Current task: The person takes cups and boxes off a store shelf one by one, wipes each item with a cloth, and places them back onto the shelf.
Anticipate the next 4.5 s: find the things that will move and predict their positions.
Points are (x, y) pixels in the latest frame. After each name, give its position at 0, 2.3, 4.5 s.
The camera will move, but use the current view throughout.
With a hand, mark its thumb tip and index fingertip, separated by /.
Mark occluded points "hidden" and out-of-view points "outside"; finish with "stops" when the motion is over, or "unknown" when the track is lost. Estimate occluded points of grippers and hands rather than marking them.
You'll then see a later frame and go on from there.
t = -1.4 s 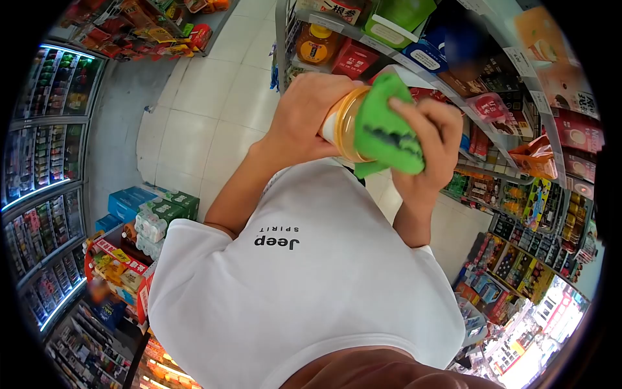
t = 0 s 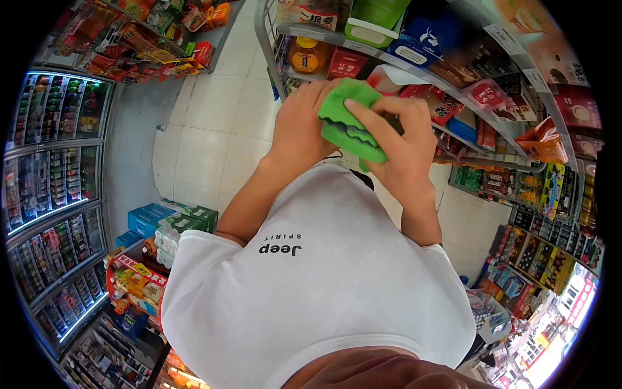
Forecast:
green cleaning cloth: (352, 122) (384, 152) hidden
right hand: (358, 138)/(354, 106) (385, 155)/(398, 131) unknown

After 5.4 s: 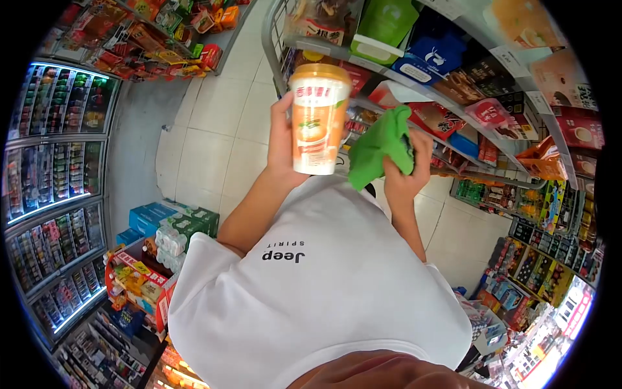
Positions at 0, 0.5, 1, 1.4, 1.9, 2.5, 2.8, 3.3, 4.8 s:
green cleaning cloth: (381, 148) (376, 166) (359, 170) (368, 155) (383, 128) (354, 139) (357, 129) (379, 141) (330, 168)
orange milk tea cup: (317, 119) (354, 130) (365, 117) (358, 111) (352, 118) (336, 103) (328, 106) (330, 111) (321, 120)
left hand: (286, 94)/(336, 95) (328, 100)/(365, 104) (354, 110)/(357, 80) (346, 104)/(348, 80) (325, 84)/(364, 89) (315, 90)/(352, 93) (308, 91)/(342, 91) (308, 87)/(341, 88) (301, 110)/(335, 111)
right hand: (382, 151)/(400, 127) (370, 167)/(385, 147) (359, 176)/(362, 159) (367, 163)/(371, 144) (370, 147)/(379, 120) (355, 152)/(354, 131) (359, 146)/(355, 125) (372, 148)/(379, 125) (335, 176)/(328, 163)

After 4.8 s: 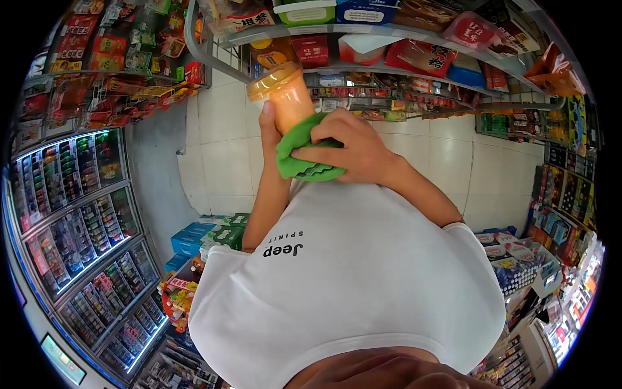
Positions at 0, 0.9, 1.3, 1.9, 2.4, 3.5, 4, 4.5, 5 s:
green cleaning cloth: (307, 153) (311, 130) (330, 116) (320, 146) (332, 126) (350, 105) (332, 144) (378, 139) (371, 112)
orange milk tea cup: (288, 105) (281, 113) (296, 119) (289, 102) (293, 110) (293, 109) (283, 100) (304, 111) (318, 116)
left hand: (261, 105)/(302, 90) (261, 122)/(279, 101) (285, 122)/(296, 97) (264, 119)/(298, 88) (263, 117)/(292, 80) (275, 132)/(287, 81) (302, 141)/(284, 79) (328, 153)/(303, 78) (332, 142)/(320, 81)
right hand: (318, 158)/(299, 150) (315, 137)/(306, 117) (326, 135)/(325, 109) (321, 153)/(315, 133) (322, 142)/(324, 114) (337, 124)/(338, 93) (331, 145)/(329, 119) (375, 147)/(371, 107) (367, 134)/(357, 98)

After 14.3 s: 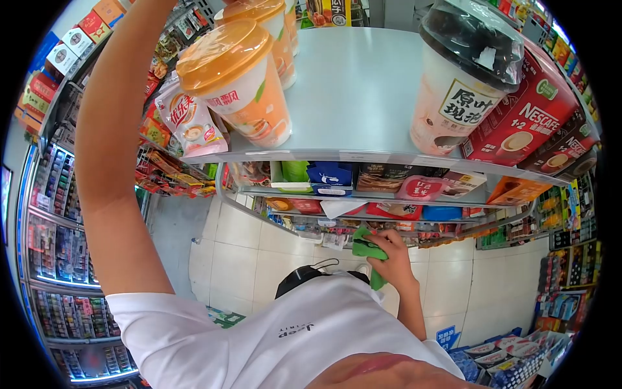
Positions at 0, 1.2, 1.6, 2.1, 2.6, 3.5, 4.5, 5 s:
green cleaning cloth: (368, 253) (366, 262) (365, 266) (387, 271) (410, 267) (388, 286) (381, 305) (393, 290)
pink and white milk tea cup with black lid: (461, 86) (461, 86) (453, 105) (375, 90) (360, 261) (383, 237) stops
right hand: (371, 258)/(369, 239) (370, 267)/(368, 248) (369, 271)/(365, 254) (388, 277)/(386, 258) (415, 271)/(420, 253) (386, 291)/(389, 282) (375, 306)/(379, 305) (388, 293)/(394, 286)

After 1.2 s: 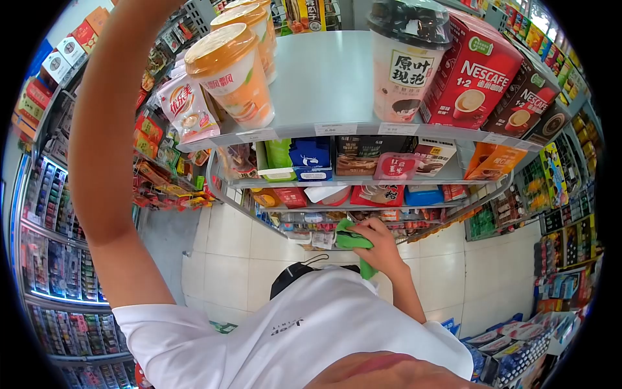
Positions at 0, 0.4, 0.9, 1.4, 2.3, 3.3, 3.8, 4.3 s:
green cleaning cloth: (353, 243) (352, 247) (374, 251) (396, 245) (375, 258) (370, 277) (380, 261) (384, 253)
pink and white milk tea cup with black lid: (406, 63) (405, 77) (339, 73) (346, 244) (366, 217) (360, 224) (363, 221) (364, 213)
left hand: outside (450, 80)/(399, 0) (182, 16)/(155, 6) (328, 237)/(345, 220) (359, 219)/(357, 198) (349, 234)/(371, 211) (354, 229)/(378, 212) (356, 229)/(373, 209)
right hand: (357, 248)/(353, 229) (356, 252)/(351, 235) (376, 258)/(371, 238) (401, 248)/(404, 230) (374, 265)/(375, 252) (365, 281)/(368, 275) (376, 266)/(380, 255) (378, 261)/(385, 248)

